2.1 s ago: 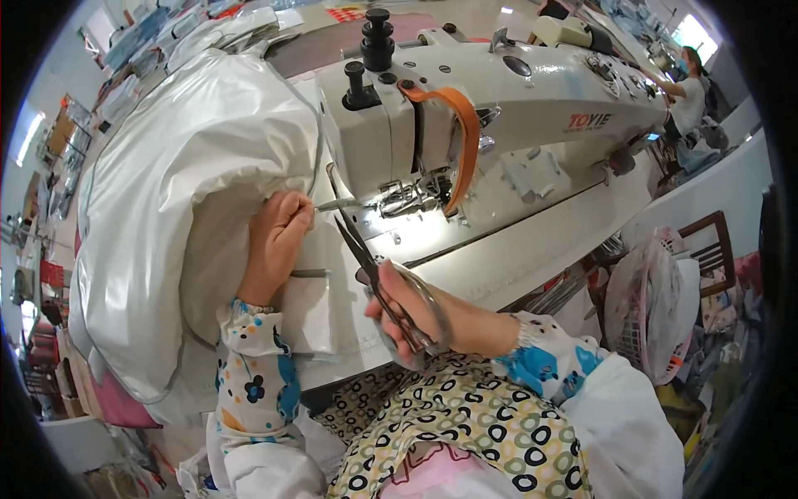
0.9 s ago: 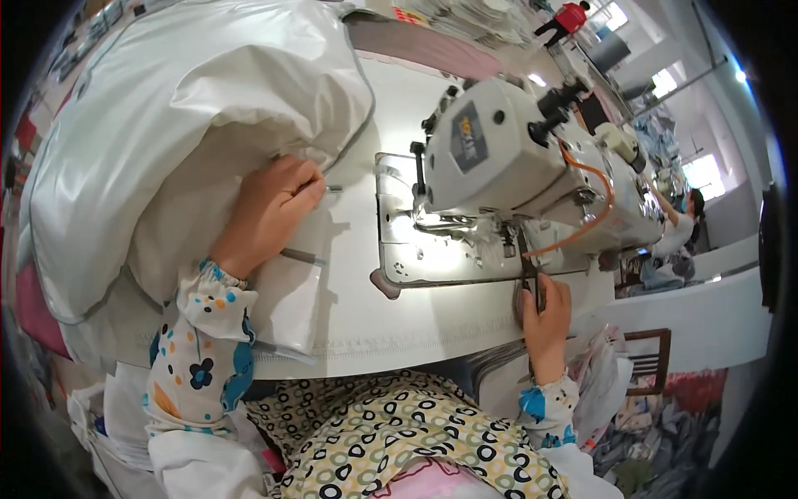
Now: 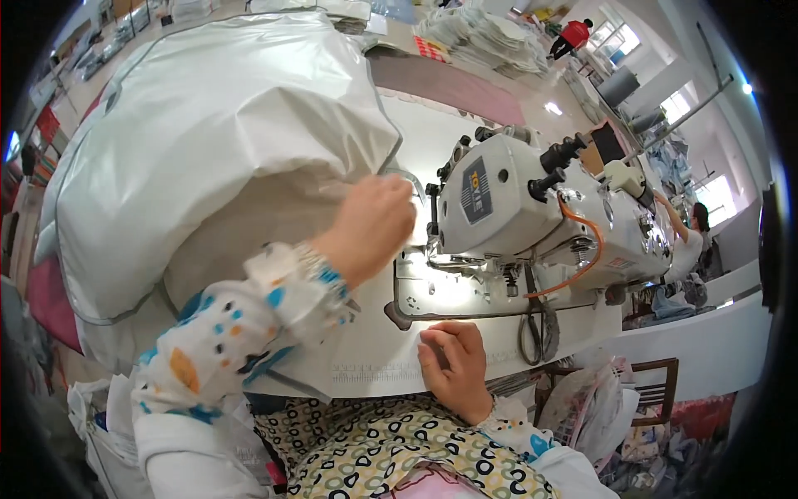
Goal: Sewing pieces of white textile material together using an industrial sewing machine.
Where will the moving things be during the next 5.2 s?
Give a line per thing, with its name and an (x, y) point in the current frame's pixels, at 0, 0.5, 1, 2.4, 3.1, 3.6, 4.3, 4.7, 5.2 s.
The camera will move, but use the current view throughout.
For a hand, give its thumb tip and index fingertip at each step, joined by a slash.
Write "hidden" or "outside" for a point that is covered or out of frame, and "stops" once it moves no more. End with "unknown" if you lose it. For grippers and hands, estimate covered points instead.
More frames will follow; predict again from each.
white fabric cover with grey trim: (218, 175) (218, 175) (218, 175) (218, 175) (197, 178) (184, 172) (212, 136) (218, 173) (219, 185)
grey binding tape strip: (415, 185) (428, 250) (441, 278) (388, 259) (395, 315) (395, 315) (395, 315) hidden hidden
left hand: (393, 227)/(397, 223) (420, 268)/(422, 263) (433, 323)/(452, 316) (343, 276)/(349, 274) (279, 335)/(302, 297) (253, 472)/(257, 434) (411, 310)/(418, 292) (474, 291)/(469, 284) (475, 274)/(459, 270)
right hand: (425, 346)/(427, 335) (464, 349)/(471, 339) (482, 350)/(489, 338) (443, 360)/(448, 349) (450, 364)/(453, 355) (397, 376)/(398, 356) (353, 372)/(334, 356) (479, 332)/(462, 326) (485, 320)/(490, 284)

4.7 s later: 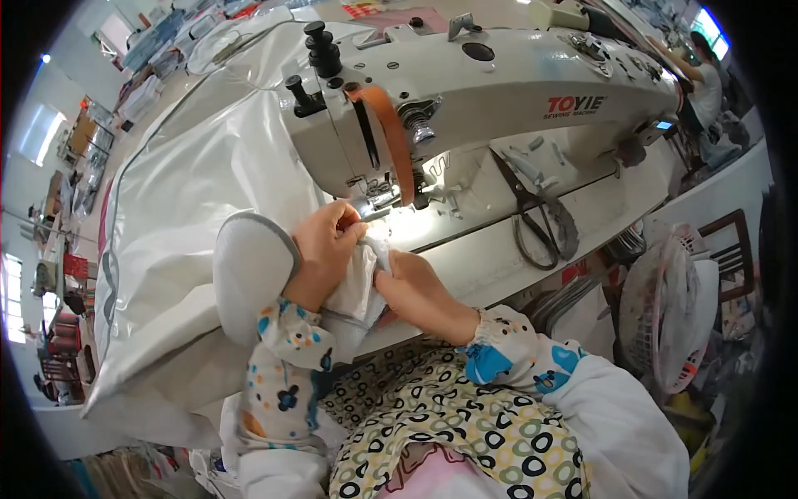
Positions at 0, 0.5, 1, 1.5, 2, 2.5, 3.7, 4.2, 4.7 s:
left hand: (364, 232)/(357, 226) (367, 212)/(352, 216) (372, 212)/(362, 217) (371, 229)/(377, 217) (365, 226)/(371, 218) (357, 219)/(369, 214) (360, 220)/(367, 213) (392, 250)/(381, 239) (359, 292)/(379, 252)
right hand: (372, 274)/(363, 272) (389, 256)/(382, 217) (395, 262)/(389, 219) (388, 250)/(386, 223) (386, 248)/(383, 220) (386, 254)/(382, 224) (425, 163)/(426, 159) (417, 251)/(407, 237) (411, 247)/(406, 241)

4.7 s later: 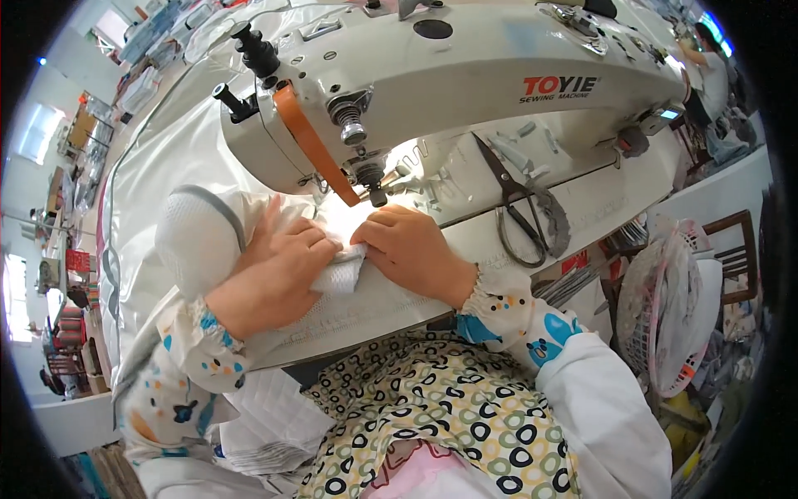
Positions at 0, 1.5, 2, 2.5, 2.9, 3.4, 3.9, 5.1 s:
white fabric cover with grey trim: (168, 218) (188, 212) (192, 195) (182, 189) (150, 172) (195, 216) (203, 228) (176, 186)
left hand: (311, 296)/(331, 255) (336, 252)/(348, 217) (331, 223)/(339, 214) (333, 217)/(339, 204) (219, 205)/(218, 195) (282, 333)/(283, 328) (285, 325)/(282, 319) (308, 211)/(301, 204)
right hand: (367, 249)/(361, 243) (361, 204)/(375, 208) (360, 194)/(369, 195) (382, 210)/(384, 204) (268, 300)/(261, 287) (375, 288)/(370, 251) (373, 330)/(384, 313) (357, 231)/(355, 225)

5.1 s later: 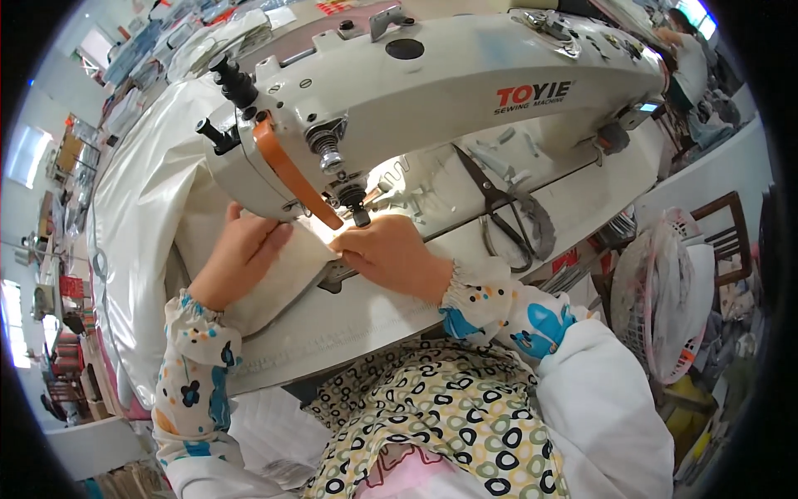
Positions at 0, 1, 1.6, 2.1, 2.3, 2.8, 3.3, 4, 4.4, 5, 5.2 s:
white fabric cover with grey trim: (168, 218) (180, 227) (181, 218) (179, 219) (180, 219) (180, 222) (177, 232) (181, 231) (174, 230) (170, 228) (165, 224)
left hand: (294, 238)/(287, 232) (308, 257)/(320, 239) (314, 243)/(321, 232) (312, 232)/(311, 231) (328, 244)/(324, 241) (323, 242)/(323, 237) (320, 245)/(317, 234) (327, 247)/(329, 242) (318, 250)/(324, 241) (304, 233)/(308, 224) (297, 233)/(300, 224)
right hand: (342, 255)/(340, 249) (355, 237)/(354, 238) (351, 233)/(344, 226) (366, 226)/(364, 221) (368, 228)/(368, 223) (365, 230)/(370, 229) (359, 232)/(366, 233) (357, 240)/(363, 239) (349, 235)/(362, 240) (345, 242)/(330, 228) (351, 226)/(347, 201)

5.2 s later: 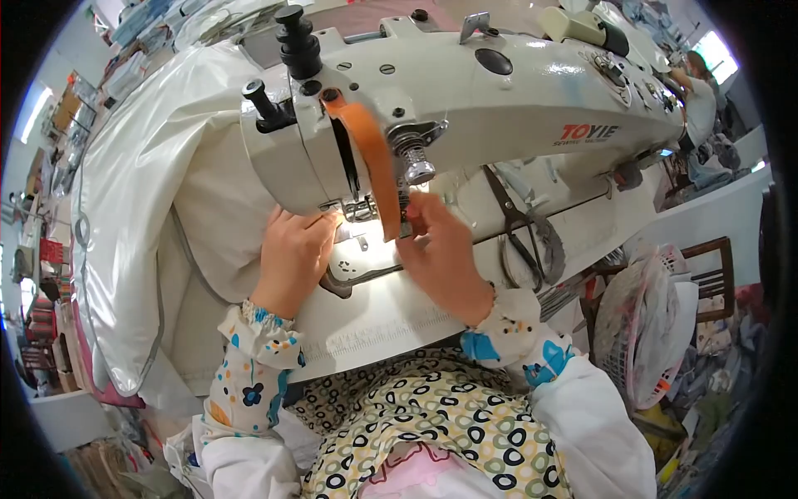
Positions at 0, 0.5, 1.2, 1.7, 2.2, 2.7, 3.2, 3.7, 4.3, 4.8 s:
large metal scissors: (516, 221) (516, 221) (516, 221) (516, 221) (516, 221) (516, 221) (516, 221) (508, 231) (349, 308) (334, 293)
white fabric cover with grey trim: (168, 206) (163, 204) (147, 228) (143, 228) (143, 215) (158, 213) (156, 211) (139, 233) (140, 226) (127, 230)
grey binding tape strip: hidden hidden hidden (253, 160) hidden hidden hidden (262, 217) (256, 224) (234, 224)
left hand: (330, 232)/(336, 222) (322, 230)/(329, 221) (277, 191)/(275, 191) (234, 157)/(238, 157) (268, 164)/(274, 130) (309, 207)/(317, 179) (301, 206)/(305, 169) (253, 217)/(246, 216) (243, 220)/(244, 224) (230, 222)/(231, 227)
right hand: (398, 232)/(397, 203) (396, 194)/(395, 188) (399, 212)/(409, 211) (441, 208)/(451, 190) (394, 208)/(385, 206) (391, 207)/(393, 200) (390, 203)/(390, 209) (494, 269)/(498, 246) (321, 326)/(330, 354) (303, 299)/(320, 335)

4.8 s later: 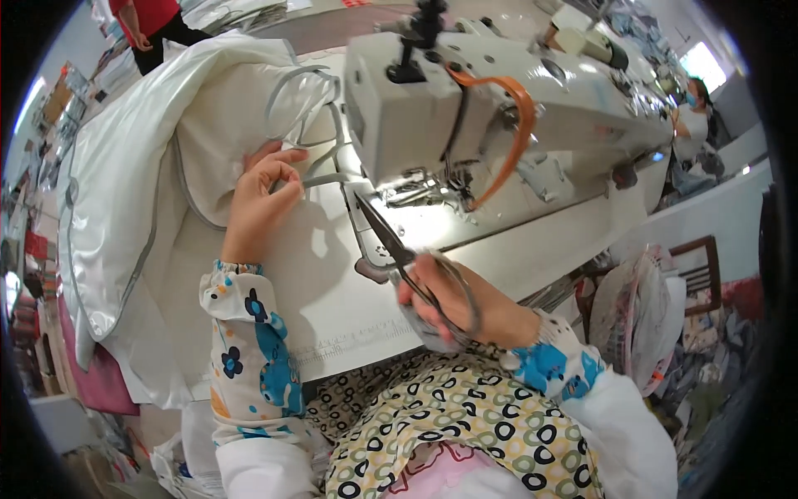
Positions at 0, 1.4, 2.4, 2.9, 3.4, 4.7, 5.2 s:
large metal scissors: (407, 262) (533, 206) stops
white fabric cover with grey trim: (162, 187) (118, 276) (138, 323) (217, 292) (161, 259) (209, 163) (227, 165)
grey binding tape strip: (324, 180) hidden (341, 138) hidden hidden hidden hidden
left hand: (296, 187)/(294, 193) outside/(175, 498) (201, 241)/(190, 183) (344, 393)/(361, 376) (379, 307)/(377, 303) (418, 206)/(409, 205) (419, 201)/(409, 201)
right hand: (422, 247)/(405, 299) (287, 400)/(235, 369) (396, 426)/(379, 417) (395, 398)/(385, 374) (394, 301)/(383, 318) (438, 240)/(441, 211) (441, 247)/(436, 213)

